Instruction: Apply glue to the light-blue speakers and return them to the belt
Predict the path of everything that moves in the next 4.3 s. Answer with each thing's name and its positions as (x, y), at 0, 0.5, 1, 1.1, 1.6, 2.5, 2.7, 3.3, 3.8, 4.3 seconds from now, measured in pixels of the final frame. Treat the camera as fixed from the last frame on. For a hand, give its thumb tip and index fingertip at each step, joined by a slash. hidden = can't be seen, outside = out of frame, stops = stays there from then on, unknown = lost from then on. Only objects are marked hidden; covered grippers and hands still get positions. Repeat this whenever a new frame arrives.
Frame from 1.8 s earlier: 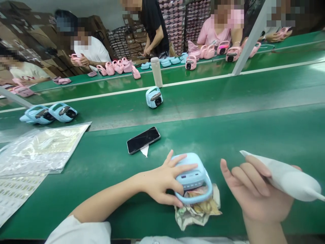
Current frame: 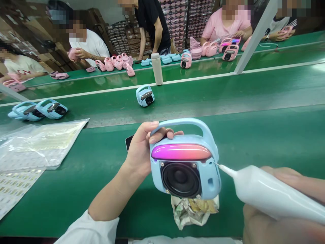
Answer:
light-blue speaker: (185, 161) (167, 140) (176, 144) stops
white glue tube: hidden (280, 206) (274, 192) (274, 188) (273, 188) (247, 177) (248, 176) (259, 175) (280, 184) (285, 178)
crumpled stained paper: (194, 210) (194, 210) (194, 210) (194, 210) (194, 210) (200, 200) (200, 200) (203, 195) (199, 191) (200, 197)
left hand: (161, 123)/(150, 144) (141, 113)/(135, 134) (164, 129)/(159, 141) (169, 137)/(164, 147) (170, 155)/(169, 153) (209, 194)/(205, 190) (208, 191)/(205, 190) (211, 188)/(206, 188) (208, 186)/(204, 188) (203, 190)/(204, 190)

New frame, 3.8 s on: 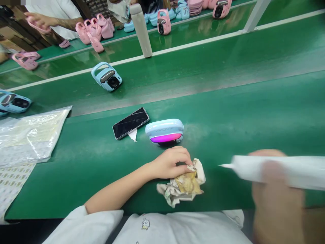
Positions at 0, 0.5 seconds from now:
white glue tube: (279, 171) (290, 168)
right hand: (262, 161)/(252, 164) outside/(272, 159)

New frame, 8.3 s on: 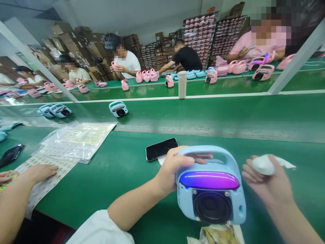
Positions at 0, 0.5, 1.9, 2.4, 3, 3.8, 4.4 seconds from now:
light-blue speaker: (211, 186) (207, 185) (190, 106) (182, 117) stops
white glue tube: (268, 164) (260, 166) (270, 160) (245, 175) (235, 175) (262, 191) (295, 225)
left hand: (195, 163)/(208, 166) (189, 162)/(204, 163) (196, 98)/(191, 95) (265, 210)/(252, 160) (244, 189)/(234, 179) (307, 219)/(276, 204) (222, 215)/(223, 213)
right hand: (268, 157)/(264, 169) (259, 157)/(253, 167) (280, 154)/(252, 156) (263, 163)/(230, 175) (247, 229)/(215, 181) (295, 218)/(248, 176) (299, 216)/(283, 214)

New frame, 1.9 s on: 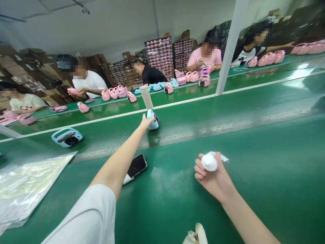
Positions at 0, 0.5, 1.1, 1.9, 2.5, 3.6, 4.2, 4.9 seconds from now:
light-blue speaker: (152, 120) (138, 135) stops
white glue tube: (211, 161) (188, 185) (171, 193) (193, 202) (239, 218) (235, 217) (223, 213) (227, 223)
crumpled stained paper: (196, 235) (196, 235) (196, 235) (196, 235) (196, 235) outside outside outside
left hand: (155, 112)/(151, 109) (202, 220)/(195, 166) (165, 213)/(171, 197) (210, 227)/(199, 215) (185, 235)/(190, 230) outside outside outside
right hand: (214, 154)/(201, 159) (195, 170)/(179, 188) outside/(167, 201) (213, 224)/(191, 186) (238, 208)/(233, 208) (225, 209)/(218, 215) (209, 214)/(208, 215) (209, 219)/(210, 224)

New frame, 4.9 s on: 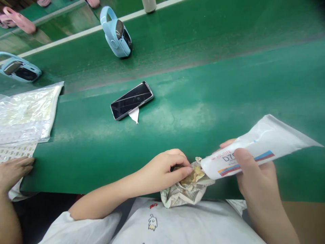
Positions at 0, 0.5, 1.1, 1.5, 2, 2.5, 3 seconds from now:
white glue tube: (256, 148) (257, 154) (266, 185) (277, 180) (259, 171) (255, 178) (251, 186)
crumpled stained paper: (186, 185) (186, 186) (186, 184) (187, 180) (191, 181) (193, 159) (196, 160)
left hand: (193, 171)/(191, 178) (192, 177)/(192, 181) (187, 176)/(181, 179) (182, 170)/(177, 172) (184, 175)/(182, 179) (174, 169)/(180, 172) (177, 173)/(184, 175)
right hand: (232, 145)/(224, 148) (236, 153)/(225, 151) (277, 192)/(240, 168) outside/(279, 167) (313, 166)/(253, 156) unknown

